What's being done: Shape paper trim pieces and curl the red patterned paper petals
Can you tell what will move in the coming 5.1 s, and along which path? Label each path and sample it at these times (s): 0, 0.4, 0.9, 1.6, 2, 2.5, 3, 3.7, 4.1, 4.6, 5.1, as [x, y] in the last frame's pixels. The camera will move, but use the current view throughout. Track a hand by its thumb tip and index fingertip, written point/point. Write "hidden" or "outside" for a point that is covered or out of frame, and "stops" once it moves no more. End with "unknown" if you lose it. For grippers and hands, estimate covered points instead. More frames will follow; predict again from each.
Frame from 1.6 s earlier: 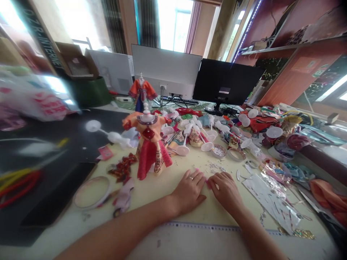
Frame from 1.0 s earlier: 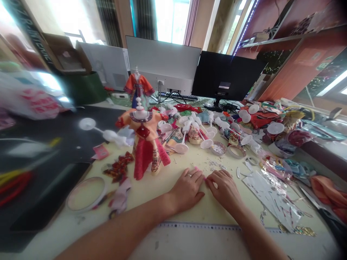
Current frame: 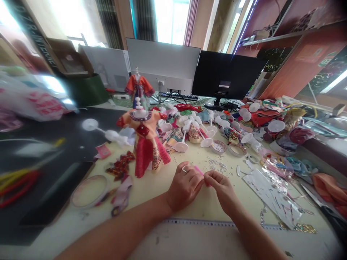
tiny silver trim piece: [204, 176] [204, 177] [203, 177] [204, 176] [187, 170] [158, 162] [145, 155] [137, 117] [138, 114] [135, 114] [133, 113]
left hand: [201, 179]/[203, 180] [201, 179]/[203, 182] [203, 176]/[202, 179] [200, 177]/[203, 175] [184, 174]/[189, 166] [157, 168]/[158, 167] [143, 160]/[146, 164] [115, 121]/[116, 106] [134, 115]/[142, 114] [132, 116]/[142, 115] [135, 114]/[141, 115]
right hand: [204, 175]/[206, 183] [204, 175]/[207, 184] [205, 179]/[202, 179] [209, 177]/[210, 182] [193, 169]/[192, 173] [160, 161]/[161, 169] [148, 153]/[146, 157] [143, 117]/[143, 122] [141, 111]/[142, 115] [139, 112]/[138, 115] [134, 111]/[135, 115]

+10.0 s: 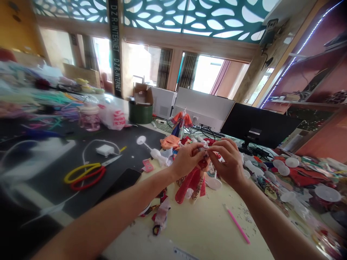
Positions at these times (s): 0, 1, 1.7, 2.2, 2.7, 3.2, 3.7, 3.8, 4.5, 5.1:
left hand: [206, 150]/[206, 148] [206, 150]/[207, 149] [208, 151]/[207, 149] [208, 149]/[207, 149] [209, 149]/[209, 149] [207, 149]/[209, 149] [210, 152]/[209, 149] [210, 151]/[209, 148] [180, 156]/[177, 148] [244, 250]/[244, 244]
right hand: [210, 151]/[208, 152] [210, 148]/[209, 150] [208, 148]/[211, 149] [206, 148]/[209, 149] [205, 146]/[210, 148] [212, 153]/[211, 151] [212, 152]/[210, 152] [212, 153]/[210, 152] [230, 201]/[227, 195] [218, 249]/[212, 246]

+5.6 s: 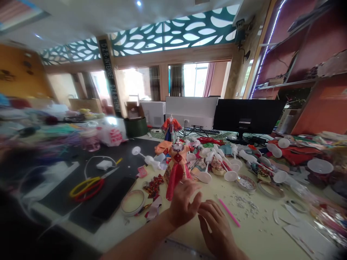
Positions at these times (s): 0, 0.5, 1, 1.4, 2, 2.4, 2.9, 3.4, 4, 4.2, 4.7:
left hand: [198, 193]/[202, 187] [186, 177]/[189, 167] [189, 188]/[194, 183] [204, 202]/[210, 199] [211, 218]/[219, 221] [210, 216]/[217, 221] stops
right hand: [203, 215]/[195, 214] [201, 215]/[195, 215] [200, 215]/[194, 216] [208, 207]/[204, 209] [290, 255]/[280, 250] outside [344, 248]/[341, 250] [341, 245]/[342, 251] [342, 246]/[337, 245] [344, 247]/[337, 248] [344, 249]/[345, 255]

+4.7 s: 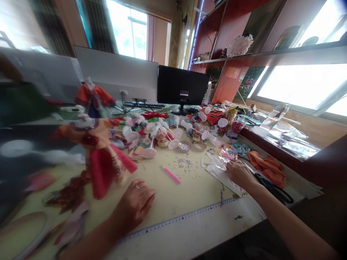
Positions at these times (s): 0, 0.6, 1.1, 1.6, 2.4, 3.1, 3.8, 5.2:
white tape roll: [21, 233] [21, 233] [21, 233] [21, 233] [21, 233] [18, 242] [25, 223] [10, 237]
small gold trim piece: hidden [229, 161] [142, 186] [140, 189] [134, 198] hidden hidden [118, 223]
left hand: [151, 195]/[158, 195] [152, 195]/[158, 195] [147, 189]/[151, 187] [147, 190]/[149, 188] [141, 196]/[144, 197] outside/[12, 247] outside/[16, 241] outside
right hand: [229, 167]/[228, 170] [231, 161]/[230, 163] [153, 186]/[144, 190] [151, 188]/[143, 192] [143, 196]/[140, 197] [142, 203]/[138, 204] [140, 202]/[141, 206] [33, 240]/[41, 246]

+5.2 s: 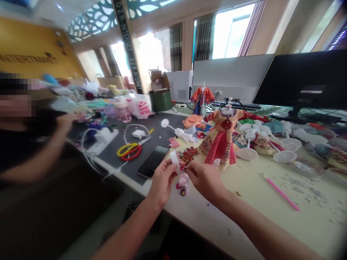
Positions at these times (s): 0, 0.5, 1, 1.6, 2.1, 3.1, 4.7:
white tape roll: [175, 162] [166, 157] [183, 166] [181, 171] [178, 169] [165, 166] hidden
left hand: [178, 162]/[178, 159] [154, 156]/[156, 152] [169, 162]/[175, 160] [187, 183]/[186, 191] [188, 181]/[187, 184] [171, 173]/[173, 170] unknown
right hand: [187, 169]/[189, 174] [195, 164]/[194, 168] [195, 172]/[189, 170] [201, 171]/[194, 164] [192, 178]/[192, 176] [200, 173]/[198, 167] [186, 182]/[182, 175]

